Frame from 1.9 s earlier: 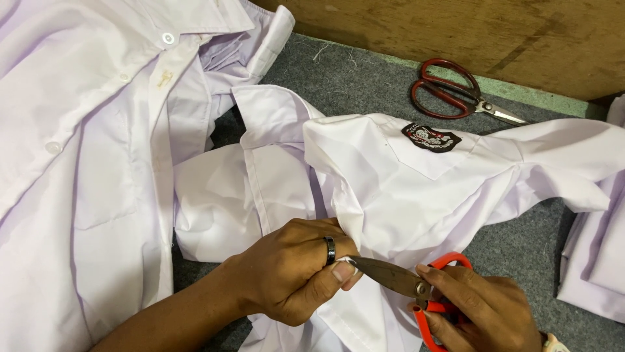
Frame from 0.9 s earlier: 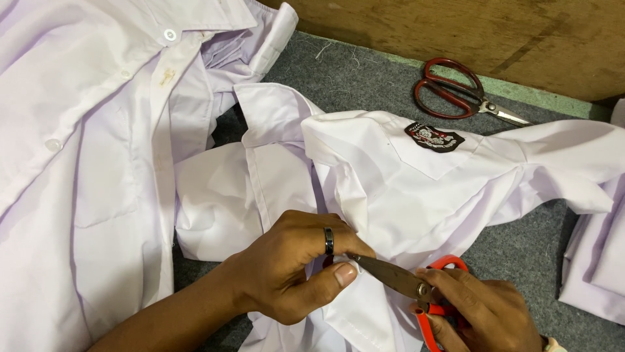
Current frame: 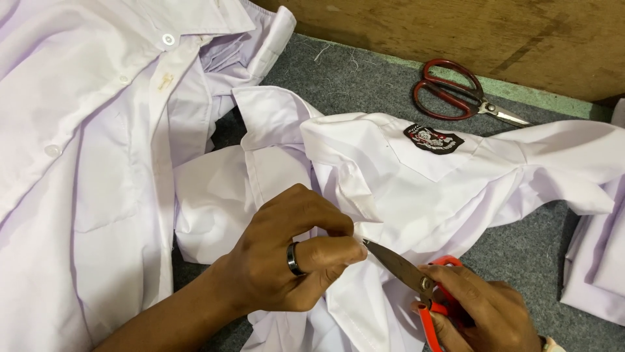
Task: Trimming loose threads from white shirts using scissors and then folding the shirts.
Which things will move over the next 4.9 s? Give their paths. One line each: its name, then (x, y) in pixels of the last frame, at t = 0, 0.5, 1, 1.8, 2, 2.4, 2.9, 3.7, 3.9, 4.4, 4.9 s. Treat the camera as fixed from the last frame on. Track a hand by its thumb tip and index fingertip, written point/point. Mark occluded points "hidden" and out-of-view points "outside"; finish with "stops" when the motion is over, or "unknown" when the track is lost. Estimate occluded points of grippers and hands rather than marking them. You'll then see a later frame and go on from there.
left hand: (344, 244)/(358, 251) (358, 249)/(358, 246) (357, 250)/(357, 250) (357, 256)/(359, 248) (354, 249)/(357, 246) (356, 254)/(357, 247) stops
right hand: (429, 307)/(424, 272) (431, 305)/(427, 275) (423, 310)/(428, 275) (436, 311)/(441, 276) (430, 318)/(436, 281) (431, 320)/(433, 288) (428, 324)/(428, 286) (427, 327)/(430, 289) (427, 326)/(429, 288) (427, 329)/(429, 288) (433, 326)/(433, 281)

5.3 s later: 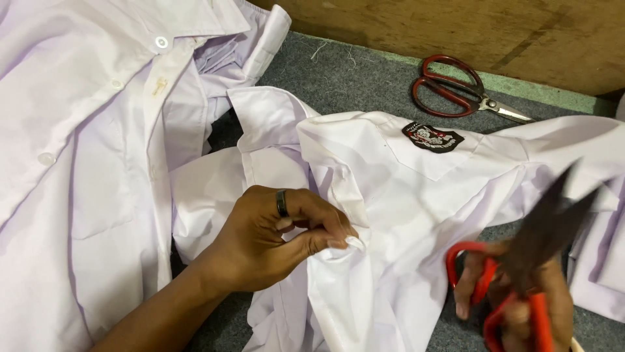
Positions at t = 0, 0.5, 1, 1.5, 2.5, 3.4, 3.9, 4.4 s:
large scissors with bright red handles: (520, 264) (509, 253) (429, 288) (429, 287) (437, 288) (428, 283) (424, 283) (422, 283)
white shirt with black pocket badge: (369, 210) (368, 217) (370, 223) (370, 215) stops
left hand: (342, 242)/(339, 236) (325, 222)/(329, 196) (328, 257)/(331, 251) (321, 282)/(309, 285) (323, 287)/(321, 299) (338, 276)/(325, 293) (339, 285)/(328, 295) (341, 283)/(329, 296)
right hand: (500, 298)/(479, 240) (498, 283)/(482, 236) (430, 313)/(426, 274) (432, 310)/(430, 273) (432, 307)/(445, 269) (434, 303)/(435, 268) (432, 311)/(436, 270) (433, 312)/(433, 272)

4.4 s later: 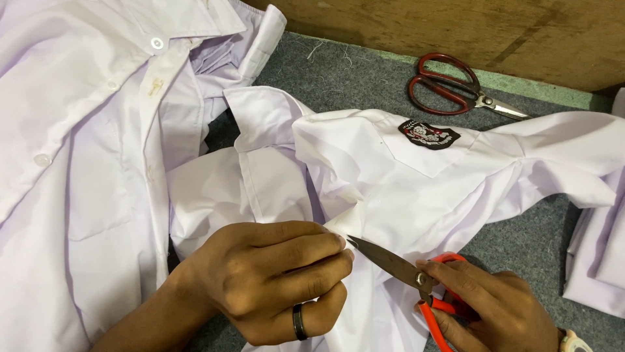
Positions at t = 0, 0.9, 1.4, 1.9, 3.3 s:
large scissors with bright red handles: (422, 281) (422, 283) (480, 256) (519, 249) hidden
white shirt with black pocket badge: (365, 210) (365, 210) (364, 212) (355, 235) (389, 270)
left hand: (339, 278)/(327, 292) (341, 283)/(327, 292) (301, 201)/(303, 214) (299, 210)/(322, 202) (225, 127)/(237, 95)
right hand: (433, 309)/(432, 270) (437, 308)/(434, 271) (457, 275)/(468, 236) (491, 294)/(503, 234) outside

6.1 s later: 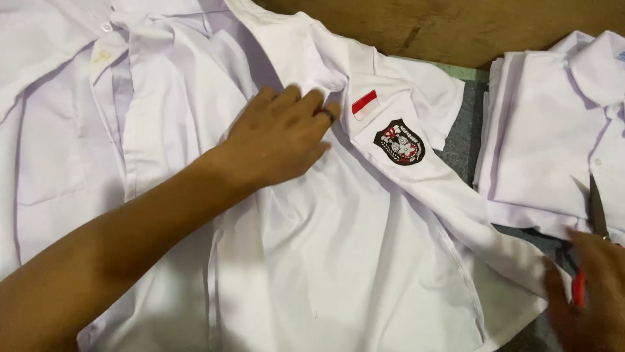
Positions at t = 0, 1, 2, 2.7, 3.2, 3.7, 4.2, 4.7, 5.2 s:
small scissors with dark red loop handles: (369, 71) (369, 71) (369, 71) (369, 71) (369, 71) (369, 71) (369, 71) (388, 73) (398, 71)
white shirt with black pocket badge: (347, 200) (342, 206) (320, 210) (299, 207) (307, 219) (308, 221) (293, 265) (292, 255) (292, 255)
left hand: (317, 135)/(325, 113) (300, 137)/(321, 134) (310, 134)/(291, 135) (95, 259)/(90, 261) outside (169, 292)/(163, 255) (185, 158)/(195, 160) (171, 55)/(159, 55) (192, 81)/(162, 38)

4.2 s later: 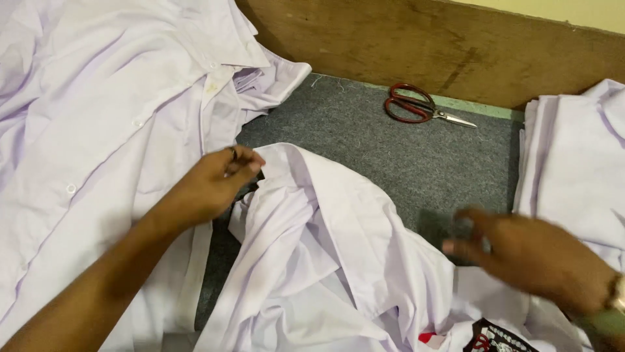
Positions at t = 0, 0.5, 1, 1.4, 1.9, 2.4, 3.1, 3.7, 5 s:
small scissors with dark red loop handles: (426, 110) (430, 108) (440, 107) stops
white shirt with black pocket badge: (337, 274) (336, 264) (336, 264) (317, 271) (322, 307) (327, 344) (342, 241) (370, 230) (366, 225)
left hand: (258, 167)/(264, 170) (248, 85)/(237, 85) (261, 107)/(243, 72) (293, 145)/(293, 139) unknown
right hand: (448, 251)/(467, 237) (450, 120)/(452, 113) (429, 131)/(433, 115) (375, 280)/(369, 219) unknown

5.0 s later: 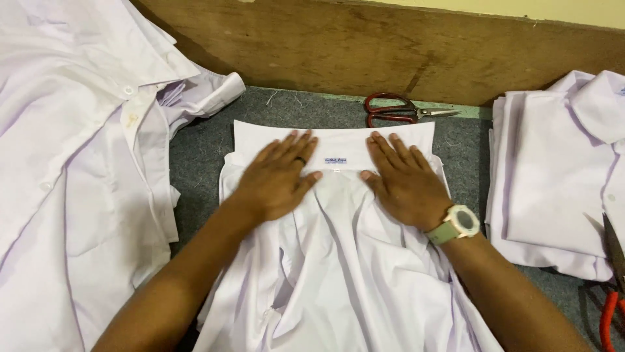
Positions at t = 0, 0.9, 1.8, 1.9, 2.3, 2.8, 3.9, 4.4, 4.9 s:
small scissors with dark red loop handles: (407, 111) (407, 111) (415, 118) (426, 113) (471, 104) (450, 97) (455, 85) (502, 65) (492, 64)
white shirt with black pocket badge: (337, 249) (351, 245) stops
left hand: (319, 174)/(315, 141) (336, 195)/(332, 174) (344, 188)/(344, 162) stops
right hand: (365, 175)/(369, 144) (415, 179)/(411, 163) (422, 134)/(414, 119) (437, 119)/(431, 109) (513, 78)/(503, 93) (492, 79)/(488, 77) (473, 85)/(491, 75) (506, 76)/(512, 75) (469, 78)/(481, 62)

